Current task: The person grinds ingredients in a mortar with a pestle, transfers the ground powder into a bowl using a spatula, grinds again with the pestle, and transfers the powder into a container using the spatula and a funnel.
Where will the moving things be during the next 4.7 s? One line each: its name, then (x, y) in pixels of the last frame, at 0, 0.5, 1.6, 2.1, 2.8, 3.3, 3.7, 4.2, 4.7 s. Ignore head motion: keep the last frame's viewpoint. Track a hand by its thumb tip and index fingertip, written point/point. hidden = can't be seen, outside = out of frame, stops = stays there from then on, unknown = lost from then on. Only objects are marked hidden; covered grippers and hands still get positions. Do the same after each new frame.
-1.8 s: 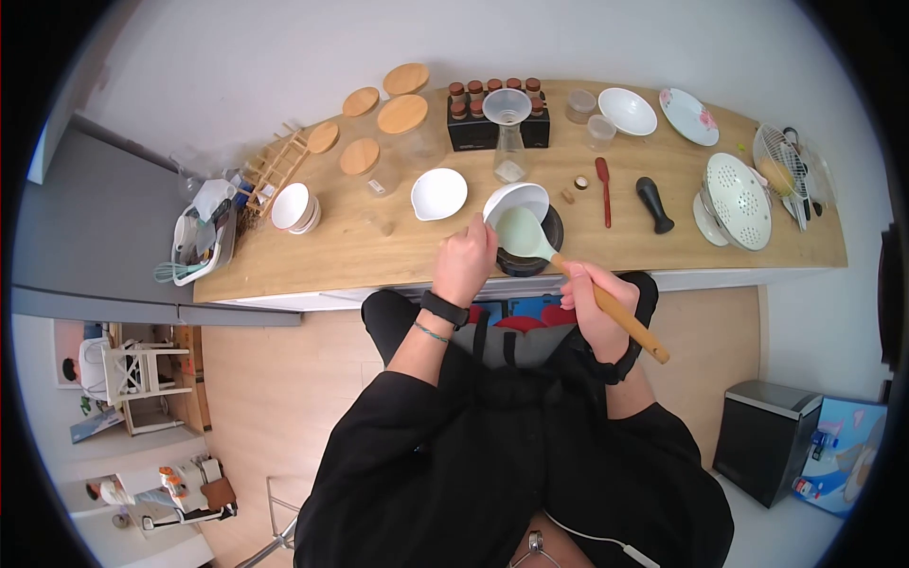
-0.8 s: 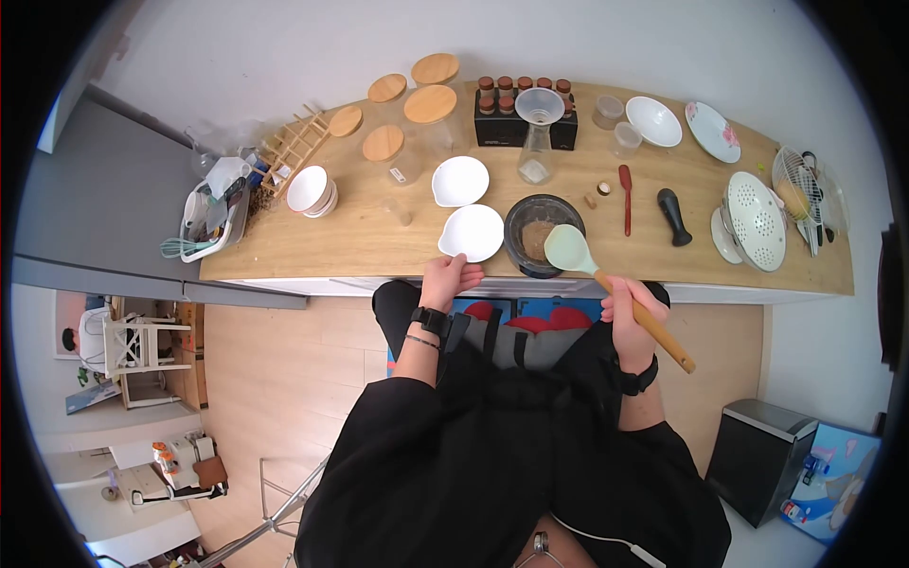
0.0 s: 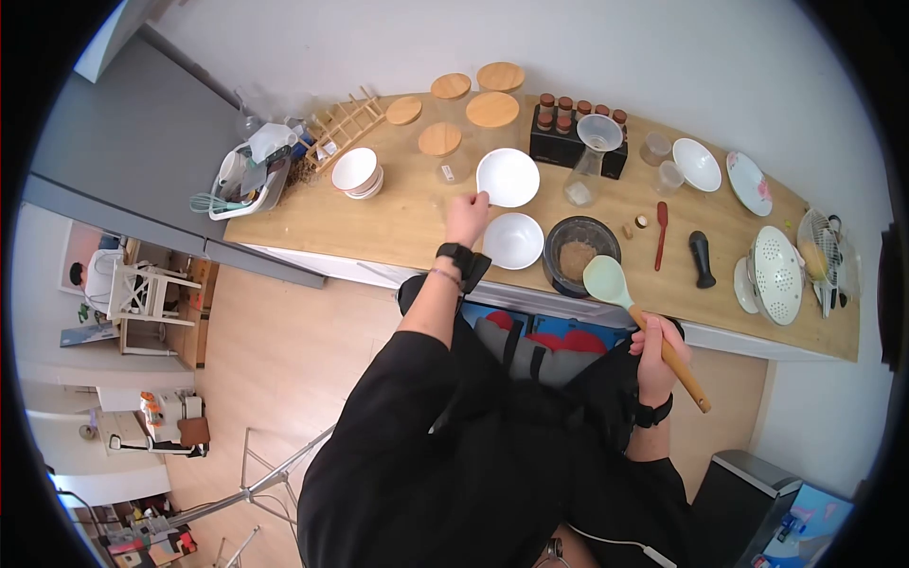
mint green spatula spoon with wooden handle: (642, 319) (633, 313) (650, 316) (647, 314) (663, 297) (666, 293) (675, 292) (675, 228) (669, 255)
small white bowl with spout: (507, 177) (336, 175) (354, 167) stops
left hand: (484, 195)/(484, 206) (329, 199)/(338, 205) (465, 225)/(457, 225) (495, 252)/(492, 268) (494, 255)/(495, 274) (495, 247)/(494, 266) (498, 240)/(491, 260) (493, 238)/(486, 257) (493, 238)/(483, 253)
right hand: (655, 318)/(645, 314) (645, 310)/(635, 306) (673, 316)/(656, 315) (670, 315)/(656, 314) (661, 293)/(661, 290) (661, 286)/(663, 284) (675, 286)/(677, 282) (669, 223)/(670, 221) (670, 246)/(670, 246)

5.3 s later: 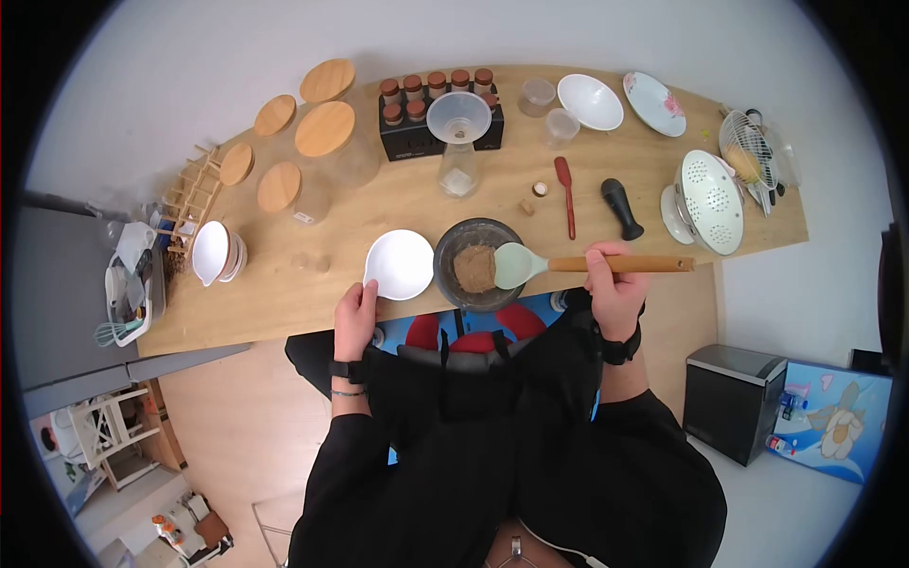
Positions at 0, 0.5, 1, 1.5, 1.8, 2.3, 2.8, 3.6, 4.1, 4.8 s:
mint green spatula spoon with wooden handle: (588, 264) (615, 280) (621, 323) (625, 319) (608, 315) (599, 305) (554, 303) (552, 290) (547, 306) (556, 330)
small white bowl with spout: (399, 264) (414, 289) stops
large white bowl: (589, 102) (589, 102) (596, 103) (622, 96) (640, 154) (414, 236) (455, 245) (456, 222) (460, 236) (466, 242)
left hand: (373, 282)/(373, 304) (558, 237)/(541, 251) (617, 123)/(606, 146) (622, 118)/(629, 131) (620, 162)/(608, 193) (377, 269)/(367, 296) (409, 264)/(390, 287) (415, 248)/(396, 271) (418, 252)/(401, 274) (446, 253)/(429, 272)
right hand: (589, 253)/(589, 252) (612, 270)/(610, 273) (614, 326)/(621, 321) (619, 323)/(623, 317) (612, 326)/(612, 320) (631, 331)/(625, 313) (576, 328)/(569, 314) (580, 308)/(565, 295) (561, 326)/(558, 313) (553, 339)/(555, 327)

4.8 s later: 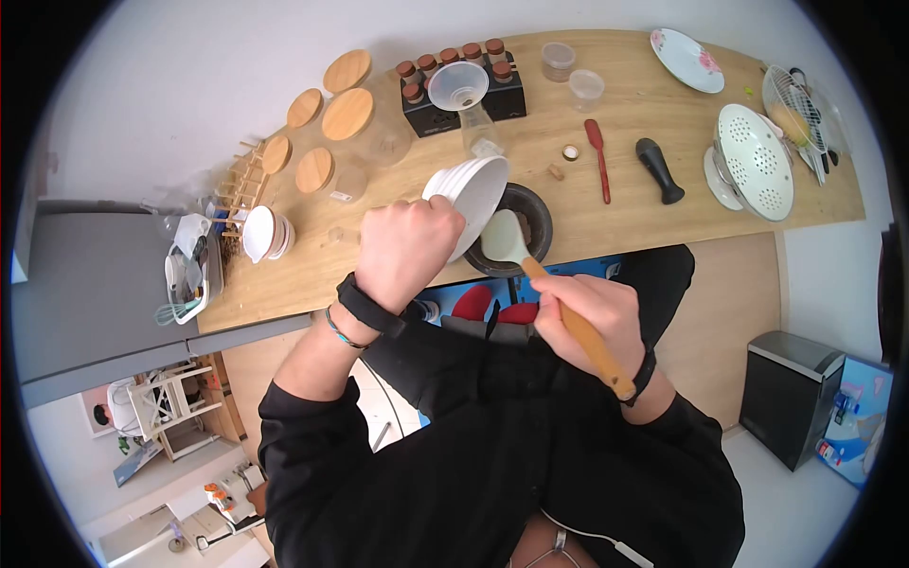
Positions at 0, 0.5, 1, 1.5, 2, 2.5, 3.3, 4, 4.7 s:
mint green spatula spoon with wooden handle: (548, 287) (545, 286) (548, 283) (568, 284) (594, 265) (577, 267) (586, 275) (588, 267) (586, 234)
small white bowl with spout: (431, 260) (431, 260) (431, 260) (431, 260) (431, 260) (431, 260) (431, 260) (431, 260) (417, 233)
large white bowl: (469, 203) (467, 199) (455, 201) (452, 199) (349, 239) (307, 270) stops
small clear glass vial: (342, 236) (342, 236) (342, 236) (342, 236) (342, 236) (342, 236) (361, 210) (353, 200) (364, 199)
left hand: (444, 213)/(426, 231) (430, 204)/(415, 224) (424, 203)/(407, 223) (418, 201)/(403, 223) (309, 268)/(319, 293) (301, 302)/(312, 312) (368, 220)/(355, 223) (365, 208)/(351, 206) (397, 250)/(396, 261)
right hand: (547, 297)/(545, 282) (552, 304)/(546, 288) (548, 304)/(541, 285) (575, 288)/(566, 275) (607, 274)/(603, 265) (599, 271)/(595, 263) (600, 277)/(598, 270) (597, 265)/(596, 259) (603, 226)/(602, 219)

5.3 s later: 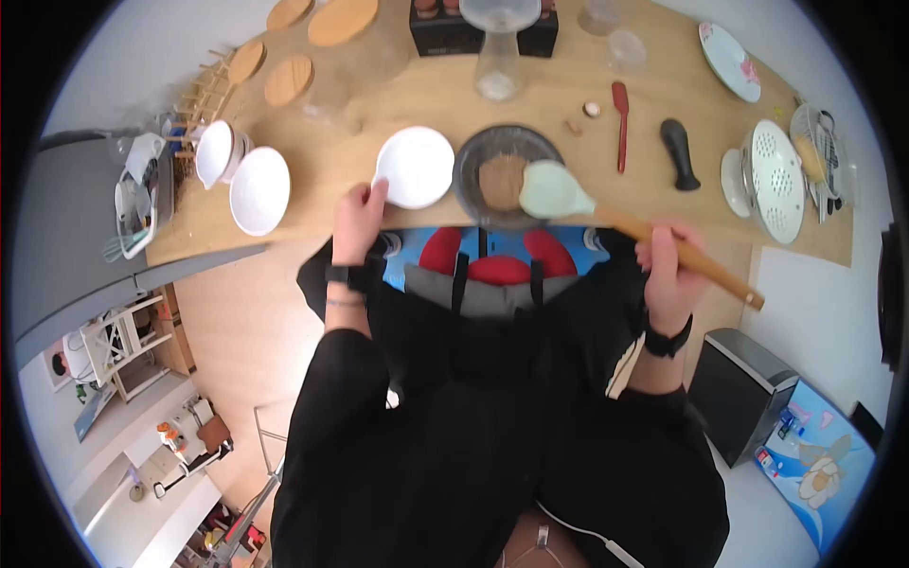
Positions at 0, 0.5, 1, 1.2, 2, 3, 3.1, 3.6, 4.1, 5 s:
mint green spatula spoon with wooden handle: (633, 230) (626, 264) (623, 267) (624, 268) (632, 248) (616, 225) (616, 224) (628, 220) (573, 225) (638, 256)
small white bowl with spout: (415, 168) (409, 194) (410, 200) (406, 202) (413, 204) (388, 197) (382, 200) (391, 201) (419, 206) (372, 211)
left hand: (384, 181)/(379, 203) (390, 193)/(391, 215) (387, 197)/(394, 219) (387, 199)/(394, 221) (390, 202)/(398, 222) (368, 205)/(382, 224) (365, 207)/(379, 226) (374, 202)/(387, 222) (402, 205)/(413, 223) (354, 221)/(368, 240)
right hand: (654, 224)/(651, 220) (646, 263)/(640, 254) (640, 270)/(634, 260) (641, 269)/(634, 258) (659, 247)/(650, 235) (681, 249)/(666, 238) (685, 251)/(669, 238) (701, 257)/(684, 241) (631, 259)/(620, 235) (660, 260)/(656, 253)

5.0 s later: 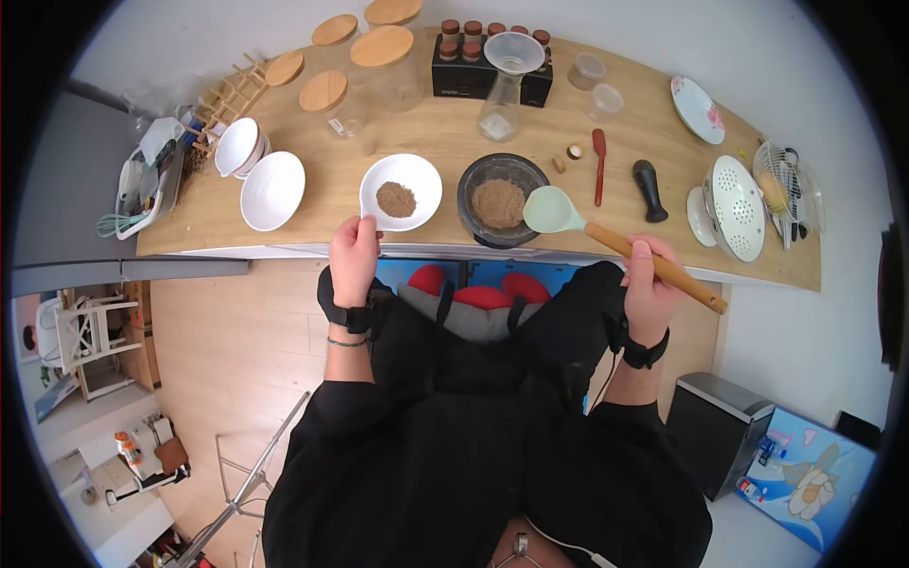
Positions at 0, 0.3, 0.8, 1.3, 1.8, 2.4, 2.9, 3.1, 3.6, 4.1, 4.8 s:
mint green spatula spoon with wooden handle: (616, 243) (619, 244) (611, 252) (611, 255) (615, 254) (593, 256) (570, 256) (589, 262) (592, 258) (590, 268) (568, 261)
small white bowl with spout: (401, 192) (401, 198) (411, 195) (415, 199) (445, 179) (499, 179) (500, 180) (499, 186) (493, 188) (503, 178) (494, 176)
left hand: (369, 216)/(377, 237) (372, 221)/(380, 242) (378, 218)/(387, 241) (381, 221)/(389, 245) (409, 201)/(404, 221) (467, 200)/(451, 216) (463, 198)/(448, 216) (463, 199)/(448, 217) (459, 199)/(442, 218) (467, 198)/(452, 211) (454, 197)/(451, 195)
right hand: (635, 244)/(631, 239) (641, 240)/(636, 237) (649, 256)/(633, 254) (647, 258)/(632, 255) (651, 260)/(639, 256) (635, 278)/(623, 264) (600, 275)/(588, 263) (616, 277)/(603, 267) (617, 268)/(605, 258) (605, 276)/(602, 267) (588, 276)/(587, 268)

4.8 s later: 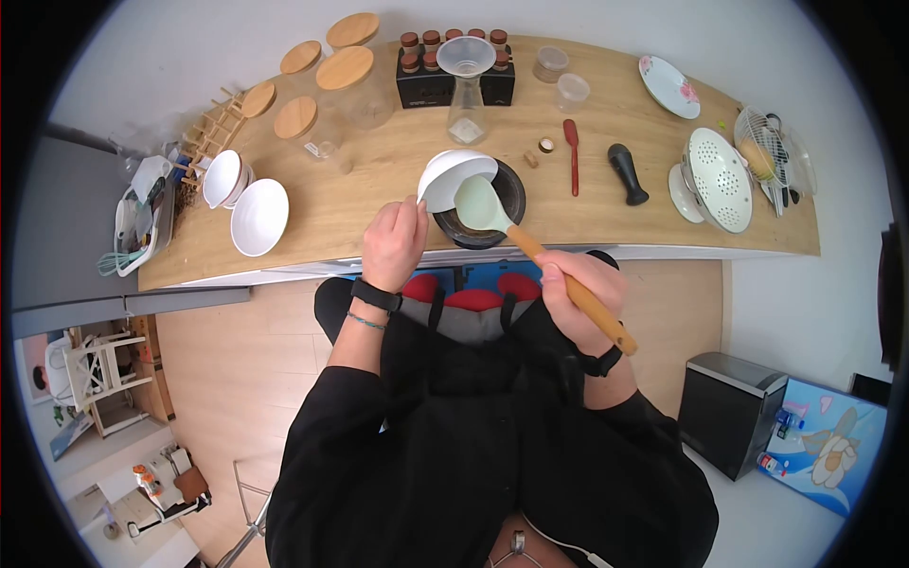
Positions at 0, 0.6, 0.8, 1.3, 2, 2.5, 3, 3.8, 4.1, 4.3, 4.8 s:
mint green spatula spoon with wooden handle: (537, 251) (641, 235) (659, 204) (600, 146) stops
small white bowl with spout: (456, 179) (389, 176) (367, 196) (365, 197) stops
black pestle: (626, 175) (626, 175) (626, 175) (629, 170) (615, 191) (472, 205) (473, 200) (474, 203) (473, 216) stops
left hand: (422, 204)/(418, 202) (357, 202)/(368, 222) (341, 217)/(353, 233) (353, 227)/(366, 243) (441, 193)/(430, 177) (436, 170)/(439, 167) stops
right hand: (553, 263)/(550, 255) (661, 240)/(652, 237) (666, 220)/(664, 208) (634, 188)/(638, 166) (617, 185)/(624, 166) (475, 203)/(475, 192) (472, 195)/(472, 186) (472, 201)/(470, 194) (475, 212)/(473, 206) (472, 220)/(471, 215) (481, 228)/(480, 222)

